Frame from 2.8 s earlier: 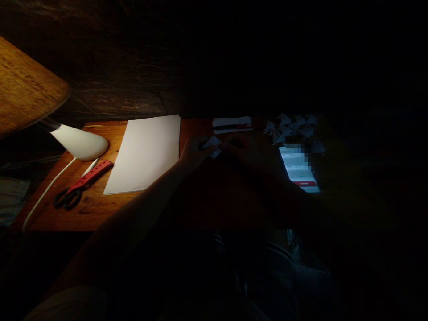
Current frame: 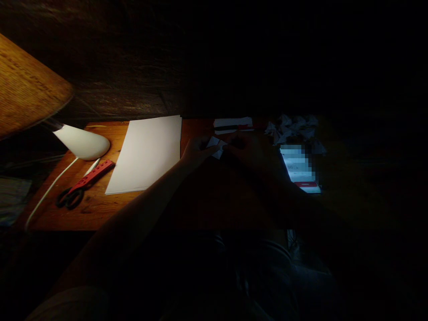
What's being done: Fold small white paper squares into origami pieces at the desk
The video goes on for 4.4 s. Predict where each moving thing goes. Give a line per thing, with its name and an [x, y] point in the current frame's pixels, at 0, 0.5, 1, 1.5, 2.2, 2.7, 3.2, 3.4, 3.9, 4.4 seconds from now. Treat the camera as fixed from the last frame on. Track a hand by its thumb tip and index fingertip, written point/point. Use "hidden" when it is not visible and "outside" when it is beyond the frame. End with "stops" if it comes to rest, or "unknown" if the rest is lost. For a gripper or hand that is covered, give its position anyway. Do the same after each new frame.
left hand: [221, 146]/[219, 147] [221, 146]/[217, 148] [220, 144]/[213, 149] [220, 146]/[216, 149] [220, 147]/[214, 151] [224, 148]/[215, 152] stops

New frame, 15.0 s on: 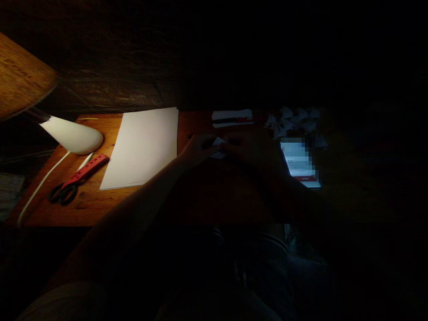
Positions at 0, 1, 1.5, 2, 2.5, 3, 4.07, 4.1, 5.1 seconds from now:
small white folded origami paper: [219, 147] [217, 147] [214, 137] [216, 143] [217, 142] [216, 142] stops
left hand: [222, 149]/[218, 147] [221, 148]/[216, 147] [213, 137]/[206, 126] [218, 137]/[215, 138] [219, 142]/[214, 138] [220, 145]/[210, 144] stops
right hand: [218, 146]/[222, 148] [216, 140]/[223, 146] [214, 142]/[219, 145] [219, 145]/[225, 147] [217, 143]/[223, 146] [219, 140]/[222, 143] [220, 142]/[216, 133] stops

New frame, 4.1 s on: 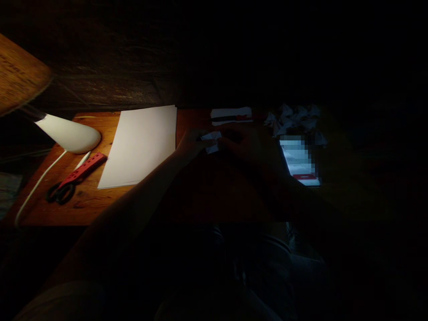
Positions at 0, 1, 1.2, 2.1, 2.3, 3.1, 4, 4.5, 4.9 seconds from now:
right hand: [219, 141]/[215, 131] [221, 142]/[213, 133] [221, 143]/[215, 133] [223, 142]/[219, 137] [223, 142]/[221, 141] [223, 138]/[222, 140] [221, 143]/[219, 142] [220, 139]/[222, 135] [223, 141]/[222, 138]

